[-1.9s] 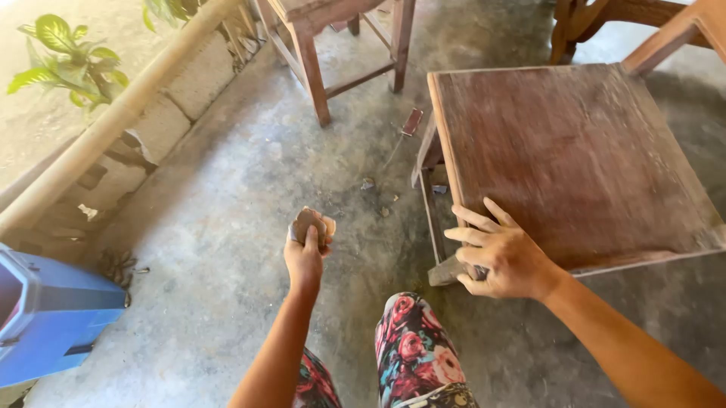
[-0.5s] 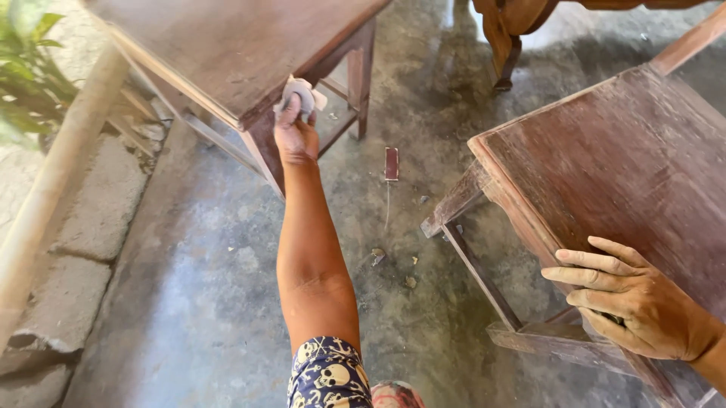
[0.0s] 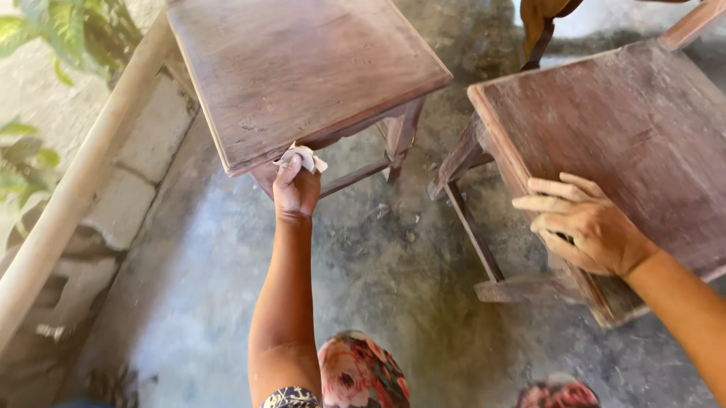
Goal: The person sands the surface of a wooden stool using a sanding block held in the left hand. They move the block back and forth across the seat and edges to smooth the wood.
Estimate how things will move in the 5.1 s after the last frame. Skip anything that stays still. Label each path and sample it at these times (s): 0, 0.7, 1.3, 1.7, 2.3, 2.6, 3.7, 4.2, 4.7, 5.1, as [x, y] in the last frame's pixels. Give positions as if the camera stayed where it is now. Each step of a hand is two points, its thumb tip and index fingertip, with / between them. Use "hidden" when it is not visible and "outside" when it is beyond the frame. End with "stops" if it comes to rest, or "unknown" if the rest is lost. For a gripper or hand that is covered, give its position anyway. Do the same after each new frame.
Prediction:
dusty wooden chair with cut-out backrest: [306, 74] [321, 282] [333, 276] [295, 251] [181, 337] [133, 338] stops
ragged grey and yellow sandpaper: [301, 159] outside [228, 391] [266, 405] [145, 355] [173, 372] [52, 340] [52, 333] [55, 330] [50, 326]
small dark folded sandpaper: [564, 238] hidden hidden hidden hidden [325, 288] [324, 284] [313, 281] [308, 283] [302, 284]
left hand: [296, 159]/[302, 159] outside [244, 396]/[210, 385] [279, 407]/[250, 391] [126, 379]/[145, 338] [153, 391]/[166, 361] [73, 342]/[41, 338] [86, 339]/[50, 329] [77, 332]/[36, 327] [78, 328]/[36, 323]
right hand: [540, 236]/[540, 235] [514, 200]/[507, 202] [440, 223]/[440, 225] [436, 211]/[438, 224] [332, 286]/[358, 267] [303, 288]/[302, 277] [300, 283]/[301, 274] [292, 281]/[292, 271] [286, 281]/[287, 272] [282, 283]/[281, 274]

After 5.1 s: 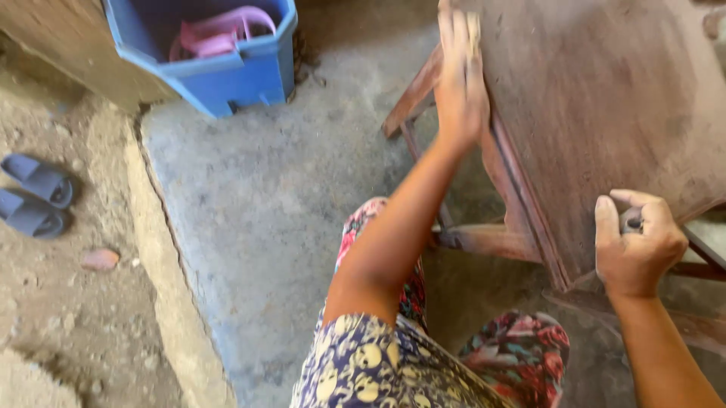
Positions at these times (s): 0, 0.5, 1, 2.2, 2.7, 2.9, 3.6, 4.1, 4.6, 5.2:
ragged grey and yellow sandpaper: [472, 28] [482, 62] [478, 76] [510, 199] [533, 263] [497, 162] [505, 193] [584, 366] outside outside
small dark folded sandpaper: [633, 223] [636, 224] [632, 229] [616, 233] [615, 231] [620, 230] [622, 227] outside outside outside
left hand: [478, 54]/[472, 14] [487, 86]/[471, 49] [489, 104]/[476, 66] [505, 208]/[482, 169] [527, 263]/[524, 225] [501, 194]/[499, 156] [477, 206]/[484, 167] [568, 371]/[596, 348] outside outside
right hand: [606, 203]/[621, 198] [609, 203]/[622, 199] [605, 207]/[620, 202] [590, 210]/[601, 209] [592, 206]/[601, 206] [596, 208]/[607, 205] [600, 203]/[606, 203] outside outside outside

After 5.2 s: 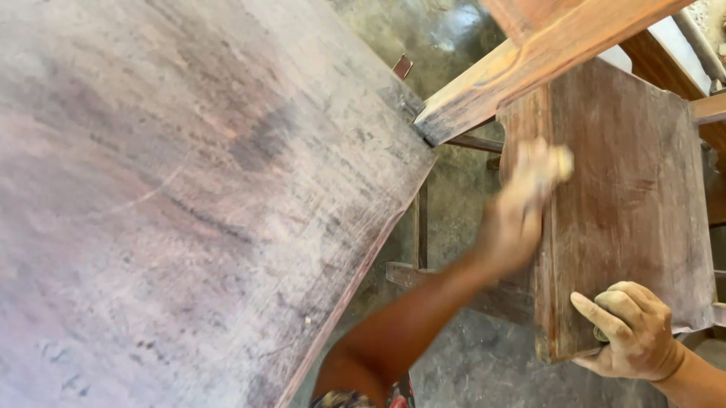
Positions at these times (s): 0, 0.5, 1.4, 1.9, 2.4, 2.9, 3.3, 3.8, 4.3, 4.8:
reddish-brown wooden chair: [624, 204] [624, 204] [624, 204] [624, 204] [624, 204] [621, 196] [632, 250] [627, 266] stops
ragged grey and yellow sandpaper: [558, 163] [563, 140] [570, 103] [572, 92] [600, 194] [602, 270] outside [508, 318] [564, 346] [549, 301]
small dark folded sandpaper: [601, 333] [594, 337] [596, 337] [599, 328] hidden hidden hidden [653, 400] [656, 398] [653, 380]
left hand: [539, 198]/[559, 167] [520, 101]/[549, 72] [561, 127]/[559, 94] [565, 106]/[567, 98] [591, 209]/[590, 172] [591, 282]/[602, 239] outside [476, 312]/[501, 315] [565, 379]/[566, 355] [555, 300]/[556, 296]
right hand: [561, 338]/[579, 298] [550, 344]/[570, 302] [553, 337]/[572, 300] [554, 328]/[575, 290] [625, 346]/[623, 334] [578, 335]/[572, 322] outside [627, 372]/[644, 360] [630, 370]/[645, 356] [626, 364]/[642, 348]

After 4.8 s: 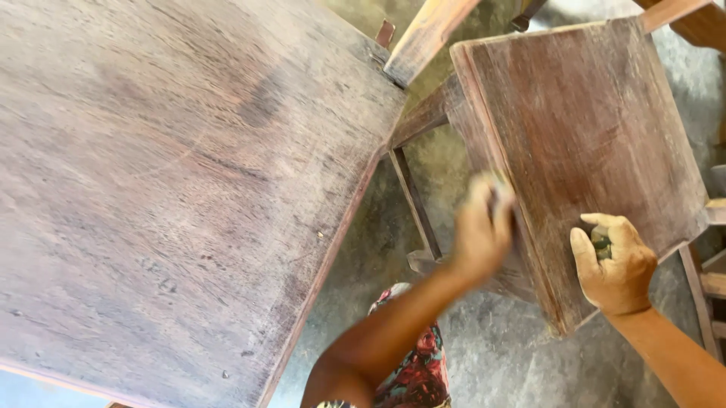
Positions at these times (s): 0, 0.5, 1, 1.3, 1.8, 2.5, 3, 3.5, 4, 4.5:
ragged grey and yellow sandpaper: [497, 187] [484, 149] [465, 129] [453, 47] [457, 32] [482, 94] [470, 98] [492, 163] [525, 243] [513, 229]
small dark folded sandpaper: [600, 243] [590, 240] [586, 244] [584, 244] [583, 241] [582, 236] [584, 234] [587, 232] [587, 231] [593, 249]
left hand: [500, 185]/[501, 182] [492, 149]/[486, 143] [475, 150]/[477, 140] [462, 68]/[466, 66] [457, 52]/[463, 70] [481, 108]/[487, 96] [476, 126]/[471, 118] [493, 163]/[496, 157] [523, 252]/[529, 252] [527, 262]/[533, 254]
right hand: [580, 236]/[590, 220] [571, 232]/[582, 217] [566, 235]/[576, 219] [563, 232]/[574, 216] [563, 230]/[572, 214] [562, 225]/[572, 209] [564, 220]/[572, 206] [568, 217]/[576, 203] [568, 221]/[577, 206] [573, 232]/[583, 223]

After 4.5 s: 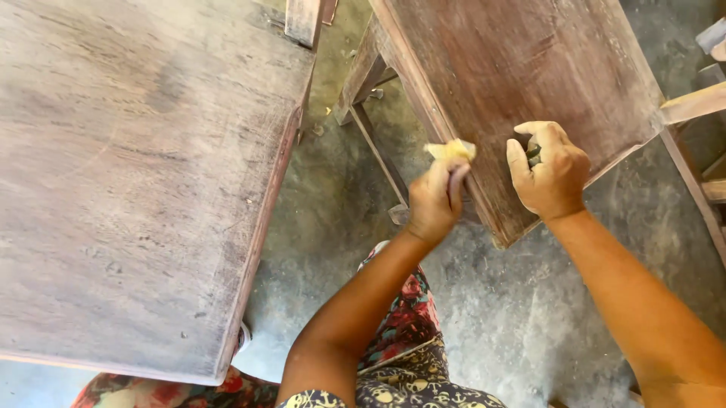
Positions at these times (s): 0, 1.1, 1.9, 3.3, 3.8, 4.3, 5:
ragged grey and yellow sandpaper: [453, 152] [464, 329] [462, 388] outside [375, 331] [414, 280] [320, 298]
small dark folded sandpaper: [533, 153] hidden [625, 177] hidden hidden [387, 354] [173, 215]
left hand: [472, 181]/[476, 171] [460, 313]/[462, 291] [443, 401]/[432, 404] outside [387, 362]/[374, 345] [379, 382]/[367, 376] [167, 235]/[162, 187]
right hand: [512, 141]/[519, 129] [619, 153]/[599, 154] [613, 163]/[621, 142] outside/[366, 393] [412, 327]/[379, 280] [449, 274]/[416, 236] [317, 315]/[318, 255]

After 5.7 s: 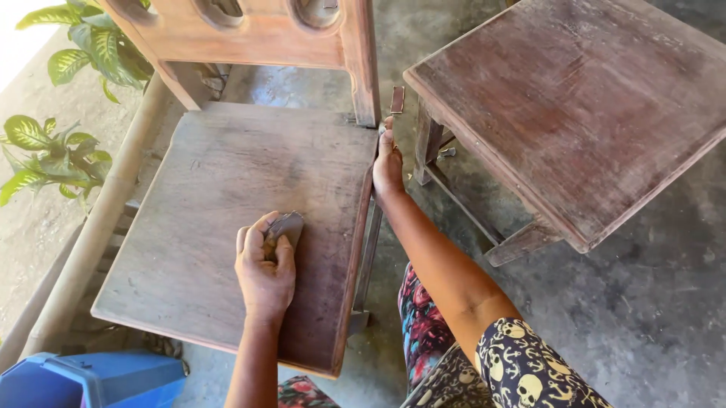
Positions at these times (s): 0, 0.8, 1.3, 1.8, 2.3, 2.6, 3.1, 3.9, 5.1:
ragged grey and yellow sandpaper: [385, 128] [381, 110] [366, 109] [346, 113] [321, 153] [316, 191] [354, 111] [323, 120] [326, 90]
small dark folded sandpaper: [285, 229] [264, 209] [237, 210] [226, 212] [220, 214] [221, 214] [219, 218] [214, 220] [216, 223]
left hand: [283, 237]/[276, 212] [263, 222]/[258, 200] [242, 224]/[231, 201] [231, 229]/[220, 205] [226, 229]/[213, 207] [226, 229]/[216, 211] [222, 231]/[212, 212] [218, 237]/[210, 217] [222, 235]/[211, 218]
right hand: [383, 135]/[377, 142] [383, 112]/[381, 99] [363, 114]/[355, 71] [350, 106]/[334, 93] [308, 143]/[334, 145] [305, 189]/[328, 191] [360, 106]/[369, 102] [331, 114]/[342, 117] [334, 99]/[343, 100]

